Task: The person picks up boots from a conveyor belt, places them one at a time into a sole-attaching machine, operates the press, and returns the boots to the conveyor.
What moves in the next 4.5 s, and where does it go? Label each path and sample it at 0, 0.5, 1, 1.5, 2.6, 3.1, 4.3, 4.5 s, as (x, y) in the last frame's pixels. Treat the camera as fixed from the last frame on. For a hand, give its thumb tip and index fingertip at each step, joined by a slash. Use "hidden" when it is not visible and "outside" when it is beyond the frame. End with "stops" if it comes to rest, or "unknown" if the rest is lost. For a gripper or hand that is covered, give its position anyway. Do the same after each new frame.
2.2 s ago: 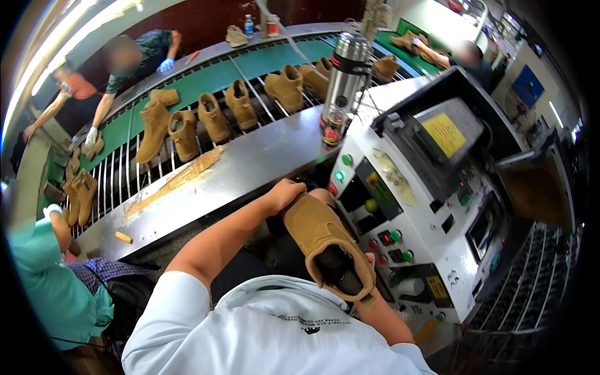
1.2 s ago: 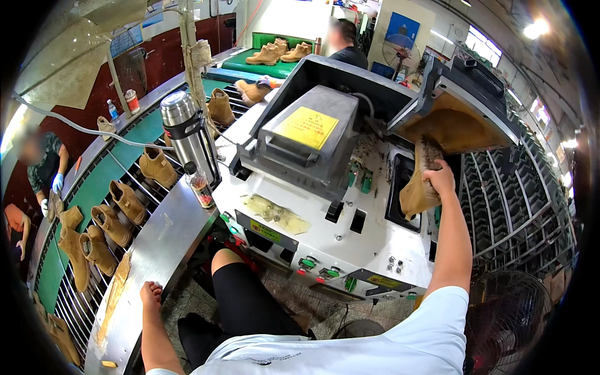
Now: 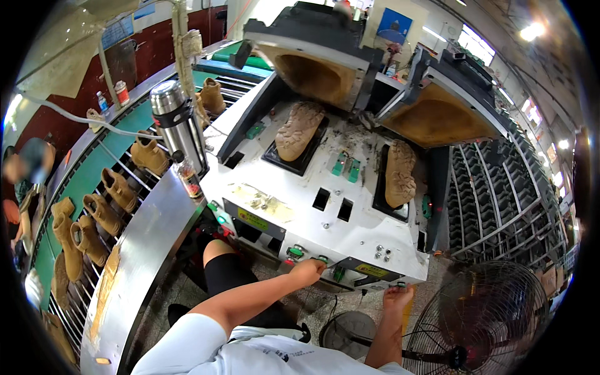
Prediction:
tan suede boot: (299, 130) (299, 130) (312, 131) (334, 150) (104, 309) (93, 306) stops
tan suede boot: (67, 244) (67, 244) (67, 244) (67, 244) (67, 244) (67, 244) (57, 235) (73, 253)
left hand: (324, 272)/(324, 270) (169, 253)/(170, 253) (144, 276)/(147, 277) (144, 269)/(146, 271) (121, 331)/(107, 322) (77, 293)/(79, 275) (37, 223)/(44, 237) (45, 234)/(51, 255)
right hand: (410, 285)/(402, 290) (273, 260)/(264, 248) (297, 128)/(325, 103) (306, 167)/(341, 159) (144, 269)/(146, 265) (149, 257)/(149, 251) (133, 265)/(136, 269) (125, 268)/(115, 289)

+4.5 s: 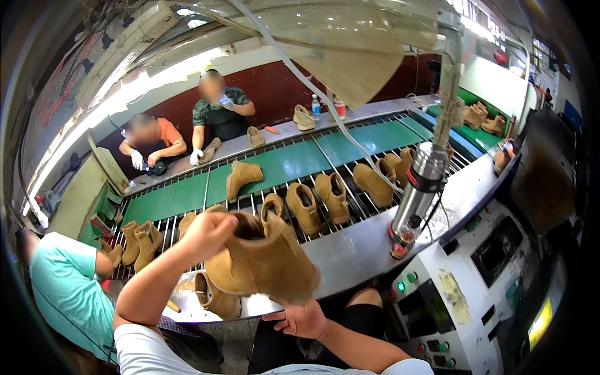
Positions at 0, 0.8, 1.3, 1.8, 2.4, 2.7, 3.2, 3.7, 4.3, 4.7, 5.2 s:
tan suede boot: (217, 296) (217, 296) (217, 296) (217, 296) (217, 296) (217, 296) (217, 296) (217, 296) (242, 238) (254, 222) (259, 222)
tan suede boot: (262, 258) (420, 309) (502, 255) (509, 242) (504, 238) (507, 241) (505, 242) hidden hidden hidden hidden
left hand: (234, 220)/(227, 242) (377, 333)/(387, 318) (297, 286)/(299, 288) (291, 290)/(291, 293) (291, 288)/(290, 291) (312, 286)/(312, 285) (403, 289)/(407, 288) (229, 323)/(210, 318) (252, 255)/(236, 249) (264, 243)/(248, 238) (268, 294)/(268, 294)
right hand: (301, 290)/(270, 297) (430, 331)/(443, 298) (509, 259)/(532, 247) (517, 227)/(539, 218) (489, 248)/(506, 236) (490, 254)/(506, 240) (420, 355)/(422, 351) (361, 317)/(359, 326) (349, 307)/(349, 324) (349, 304)/(347, 324) (381, 341)/(382, 340)

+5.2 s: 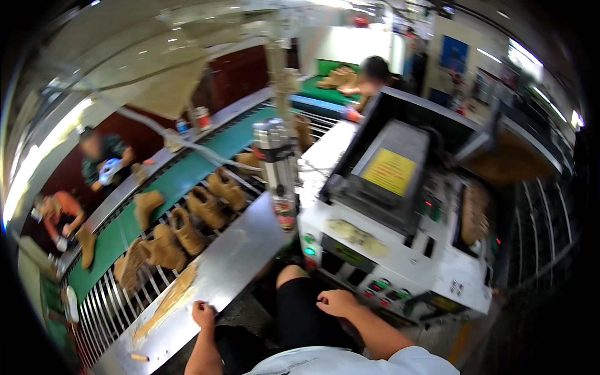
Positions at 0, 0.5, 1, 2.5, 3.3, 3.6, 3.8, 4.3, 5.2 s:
tan suede boot: (474, 213) (474, 213) (495, 238) (146, 262) (157, 258) stops
tan suede boot: (147, 206) (147, 206) (147, 206) (147, 206) (150, 198) (147, 203) (140, 221) (252, 315) (353, 295)
left hand: (204, 305)/(204, 304) (202, 299)/(201, 300) (204, 300)/(204, 300) (156, 270)/(142, 270) (163, 216)/(146, 213) (149, 208)/(142, 212) (133, 217)/(139, 218) (225, 346)/(238, 330) (283, 321)/(292, 322)
right hand: (319, 303)/(321, 301) (470, 219)/(491, 200) (473, 261)/(499, 258) (249, 255)/(250, 256) (241, 252)/(244, 253) (239, 251)/(243, 252) (244, 246)/(248, 246) (257, 282)/(246, 284) (385, 300)/(360, 285)

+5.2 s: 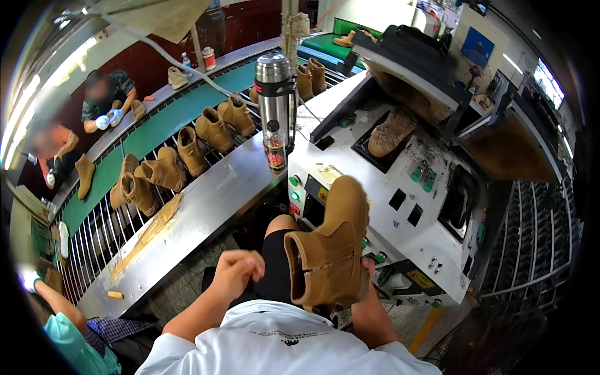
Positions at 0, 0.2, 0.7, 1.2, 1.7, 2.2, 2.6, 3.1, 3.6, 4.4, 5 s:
tan suede boot: (391, 132) (391, 132) (391, 132) (391, 132) (391, 132) (391, 132) (391, 132) (391, 132) (391, 132) (404, 137) (362, 159)
tan suede boot: (330, 248) (340, 229) (344, 221) (353, 209) (385, 220) (478, 210) (473, 194) (470, 195) (469, 193) hidden hidden
left hand: (251, 262)/(261, 265) (273, 263)/(284, 264) (298, 258)/(303, 242) (325, 231)/(326, 222) (354, 235)/(364, 228) (310, 248)/(310, 248) (306, 249)/(307, 247) (315, 250)/(314, 249) (375, 272)/(372, 274) (212, 233)/(214, 238) (230, 225)/(231, 215)
right hand: (364, 260)/(339, 239) (371, 253)/(362, 218) (366, 267)/(388, 206) (363, 257)/(388, 200) (392, 258)/(418, 216) (485, 224)/(507, 205) (478, 188)/(494, 183) (466, 218)/(477, 213) (433, 308)/(426, 316) (399, 131)/(424, 123) (332, 186)/(342, 175)

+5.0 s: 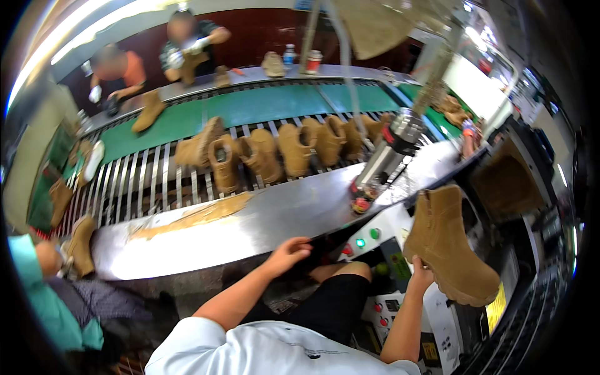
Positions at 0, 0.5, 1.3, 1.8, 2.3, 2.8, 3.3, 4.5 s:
tan suede boot: (448, 246) (150, 234) (167, 188) (180, 163) (208, 168) stops
tan suede boot: (199, 144) (199, 144) (203, 143) (239, 162) (422, 237) (473, 219) (463, 217) (466, 219)
left hand: (303, 251)/(304, 239) (153, 263)/(152, 250) (181, 221)/(170, 213) (200, 188)/(186, 179) (223, 226)/(225, 226) (225, 227)/(226, 227) (223, 228)/(224, 229) (369, 234)/(371, 235)
right hand: (414, 257)/(424, 250) (216, 209)/(218, 199) (207, 142)/(217, 143) (285, 188)/(260, 176) (432, 277)/(438, 252) (477, 219)/(496, 219) (460, 215)/(479, 219) (431, 325)/(433, 325)

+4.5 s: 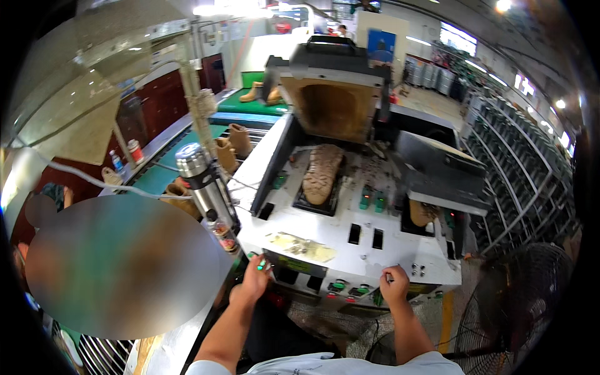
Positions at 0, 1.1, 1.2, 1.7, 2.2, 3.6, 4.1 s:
tan suede boot: (423, 212) (440, 201) (443, 223) (241, 285) (115, 340) (109, 321) hidden
tan suede boot: hidden hidden hidden hidden (93, 254) (105, 257) (107, 246)
left hand: (252, 259)/(261, 256) (202, 296)/(203, 294) (202, 295)/(202, 294) (208, 320)/(215, 289) (119, 356)/(116, 350) (110, 250)/(108, 253) (89, 230)/(92, 241)
right hand: (383, 273)/(385, 271) (423, 232)/(451, 222) (417, 243)/(442, 236) (256, 324)/(252, 298) (249, 324)/(252, 323) (232, 299)/(236, 299) (216, 285)/(213, 294)

